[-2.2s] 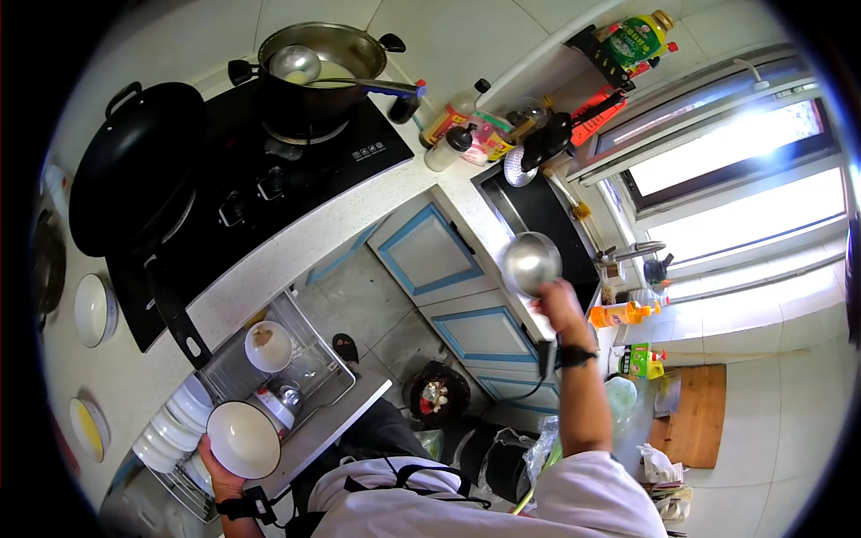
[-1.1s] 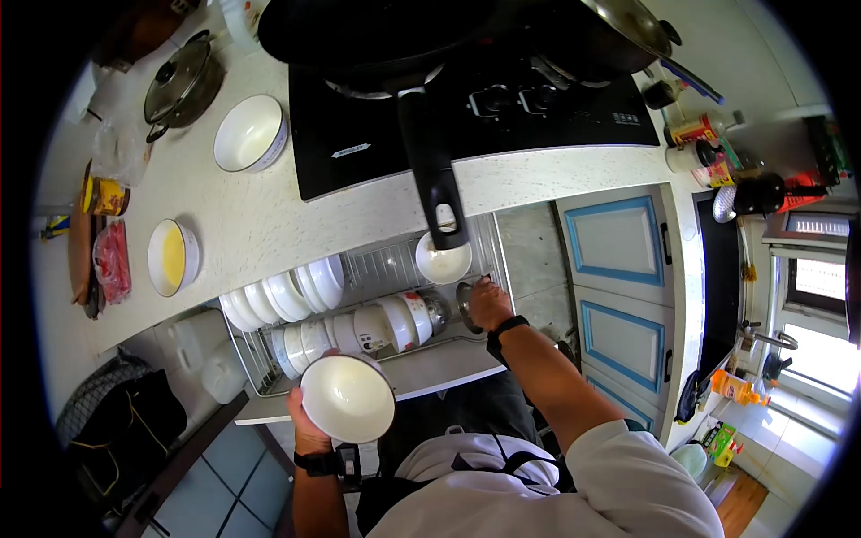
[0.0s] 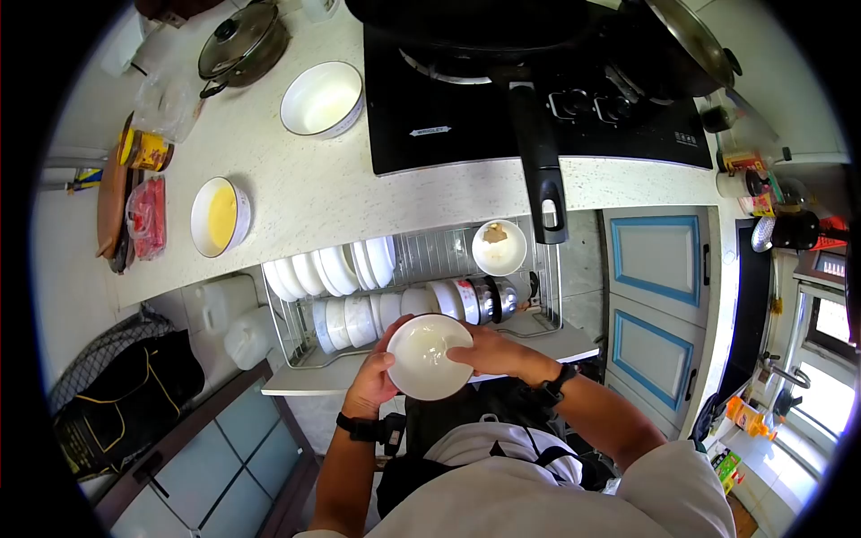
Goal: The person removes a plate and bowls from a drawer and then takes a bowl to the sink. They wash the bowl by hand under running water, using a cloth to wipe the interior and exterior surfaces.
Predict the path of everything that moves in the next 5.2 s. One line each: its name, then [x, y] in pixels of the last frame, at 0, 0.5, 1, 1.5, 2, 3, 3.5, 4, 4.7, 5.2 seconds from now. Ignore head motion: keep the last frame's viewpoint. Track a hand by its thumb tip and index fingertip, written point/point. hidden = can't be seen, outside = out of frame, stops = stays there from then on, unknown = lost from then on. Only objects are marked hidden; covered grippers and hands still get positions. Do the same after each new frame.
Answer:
white bowl with dark rim: [429, 356] [477, 350] [599, 380] [735, 364] [763, 363] [770, 329] [764, 344] [760, 343] stops
gray dishcloth: hidden hidden hidden hidden hidden hidden hidden [751, 414] [753, 403] [769, 350]
left hand: [390, 353]/[413, 322] [447, 359]/[454, 322] [583, 392]/[588, 345] [737, 359]/[729, 354] [765, 355]/[756, 351] [772, 324]/[768, 318] [766, 340]/[761, 340] [764, 336]/[759, 336] [761, 341]/[757, 332] [765, 334]/[756, 334]
right hand: [450, 354]/[445, 330] [511, 359]/[493, 331] [644, 385]/[624, 359] [754, 404]/[749, 393] [769, 416]/[768, 410] [773, 353]/[775, 356] [759, 372]/[760, 369] [755, 367]/[763, 357] [744, 408]/[748, 404] [755, 355]/[758, 348]

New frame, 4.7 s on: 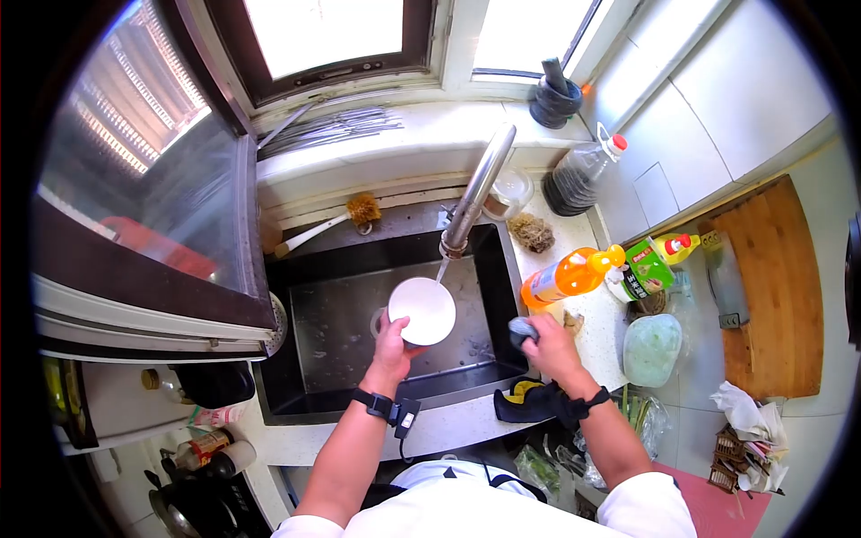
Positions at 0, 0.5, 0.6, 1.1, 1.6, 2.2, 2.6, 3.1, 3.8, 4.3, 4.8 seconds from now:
white bowl with dark rim: [421, 311] [418, 314] [413, 321] [414, 306] [409, 330] [410, 345] [403, 329] [426, 322] [408, 298] [420, 298] [424, 297]
gray dishcloth: [522, 332] [414, 325] [425, 312] [417, 325] [408, 340] [415, 344] [391, 342] [418, 329] [451, 311] [421, 296] [458, 300]
left hand: [406, 318]/[399, 302] [393, 310]/[402, 308] [394, 309]/[400, 308] [398, 314]/[394, 303] [388, 318]/[405, 324] [394, 330]/[406, 338] [370, 313]/[396, 320] [391, 317]/[414, 306] [389, 304]/[397, 286] [418, 310]/[421, 300] [411, 302]/[420, 285]
right hand: [530, 340]/[527, 321] [424, 364]/[413, 347] [437, 344]/[424, 329] [405, 345]/[403, 333] [428, 364]/[421, 349] [432, 368]/[411, 346] [410, 367]/[404, 346] [454, 289]/[429, 297] [439, 315]/[439, 313] [408, 319]/[406, 304] [457, 297]/[448, 287]

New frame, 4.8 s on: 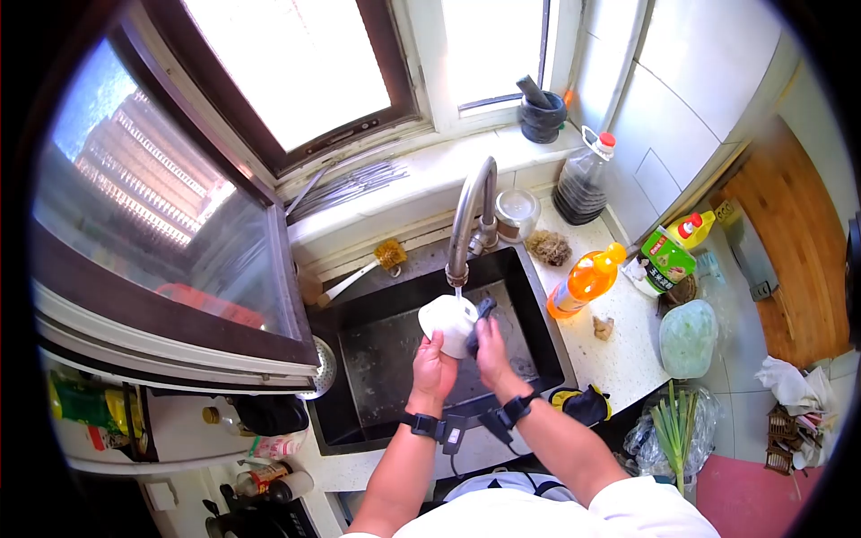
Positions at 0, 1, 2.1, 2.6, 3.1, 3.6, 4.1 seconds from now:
white bowl with dark rim: [448, 324] [470, 333] [439, 355] [401, 388] [399, 469] outside outside
gray dishcloth: [480, 323] [515, 335] hidden hidden hidden hidden hidden
metal faucet lever: hidden [479, 242] [462, 256] [459, 247] hidden hidden hidden
left hand: [436, 330]/[443, 314] [445, 337]/[454, 320] [426, 360]/[432, 346] [396, 393]/[402, 375] [415, 449]/[415, 426] outside outside
right hand: [481, 320]/[473, 313] [505, 343]/[514, 331] [465, 262]/[451, 246] [454, 344]/[456, 347] [453, 382]/[440, 388] outside outside

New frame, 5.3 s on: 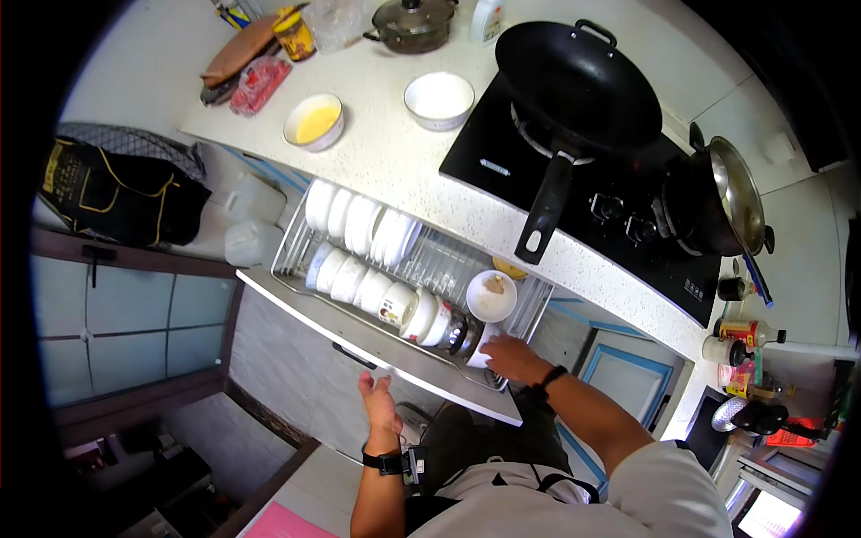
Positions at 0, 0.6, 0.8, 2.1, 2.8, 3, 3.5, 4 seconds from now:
white bowl with dark rim: [484, 346] [515, 349] [515, 349] hidden hidden hidden hidden hidden
white bowl with yellow food traces: [313, 122] [313, 122] [313, 122] [313, 122] [315, 123] [317, 125] [404, 224] [635, 457]
pull-out dish rack drawer: [401, 296] [400, 292] [403, 281] [424, 244] stops
left hand: [384, 376]/[371, 372] [410, 341]/[422, 339] [421, 325]/[430, 322] [398, 210]/[406, 210] [312, 137]/[318, 143] [314, 142]/[320, 145] [379, 252]/[389, 236] [615, 445]/[627, 428]
right hand: [489, 362]/[486, 356] [604, 393]/[605, 387] [616, 403]/[618, 398] [623, 463]/[624, 460] [623, 477]/[622, 475] [621, 478]/[622, 476] [614, 457]/[617, 450] [626, 497]/[644, 458]

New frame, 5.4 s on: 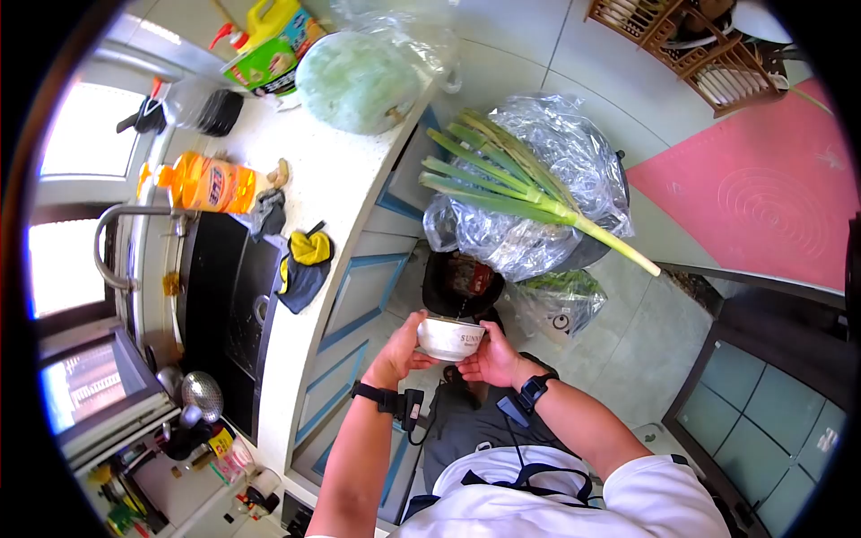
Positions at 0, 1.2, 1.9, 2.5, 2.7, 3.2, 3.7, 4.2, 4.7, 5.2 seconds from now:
white bowl with yellow food traces: [449, 336] [455, 307] [451, 312] [454, 310] [455, 311] [450, 315] [447, 317] [441, 324] [335, 364] [199, 395]
left hand: [423, 312]/[436, 330] [433, 275]/[436, 301] [432, 286]/[432, 301] [444, 275]/[435, 296] [444, 276]/[435, 297] [434, 281]/[430, 300] [428, 286]/[427, 301] [412, 321]/[416, 307] [327, 387]/[332, 349] [217, 413]/[217, 388]
right hand: [483, 320]/[456, 353] [483, 304]/[448, 329] [476, 310]/[441, 331] [476, 310]/[440, 333] [475, 314]/[440, 334] [471, 315]/[437, 333] [470, 316]/[434, 336] [468, 329]/[441, 334] [372, 356]/[356, 320] [214, 331]/[225, 319]

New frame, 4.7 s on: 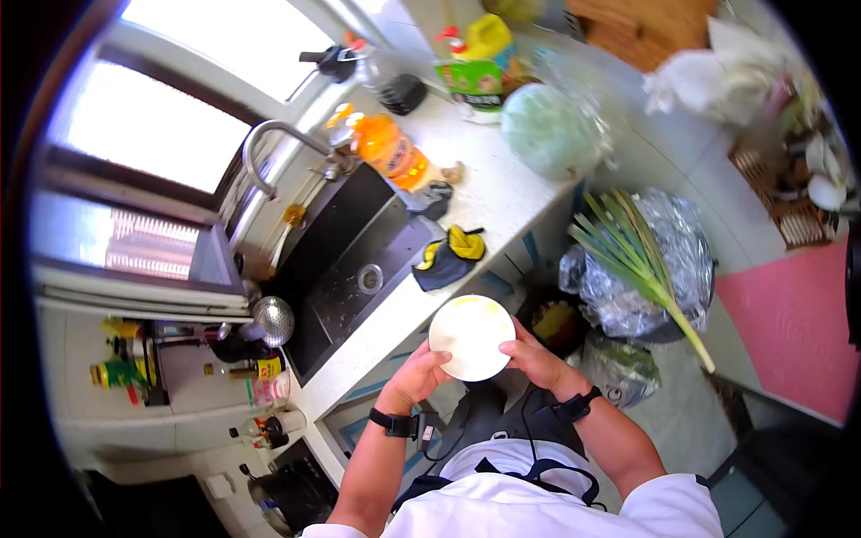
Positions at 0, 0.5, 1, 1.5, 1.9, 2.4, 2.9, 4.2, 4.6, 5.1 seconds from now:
white bowl with yellow food traces: [472, 338] [313, 314] [293, 288] [304, 263] [316, 242] [324, 243] [329, 239] [320, 253] [318, 247] [320, 236]
gray dishcloth: [432, 200] [432, 200] hidden hidden hidden [420, 213] [349, 235] [343, 264] [339, 266] [335, 255]
metal faucet lever: [331, 169] [331, 169] [331, 169] [324, 172] [306, 184] [301, 183] stops
left hand: [449, 354]/[458, 329] [305, 338]/[316, 318] [290, 309]/[295, 291] [301, 281]/[302, 270] [313, 259]/[313, 251] [321, 259]/[321, 249] [322, 252]/[321, 245] [307, 260]/[318, 257] [308, 257]/[314, 256] [307, 242]/[315, 240]
right hand: [502, 343]/[492, 314] [364, 268]/[374, 264] [299, 202]/[313, 187] [310, 186]/[308, 168] [294, 195]/[297, 176] [392, 213]/[396, 205] [323, 224]/[314, 220] [334, 265]/[330, 262] [324, 272]/[322, 267] [323, 259]/[321, 253]

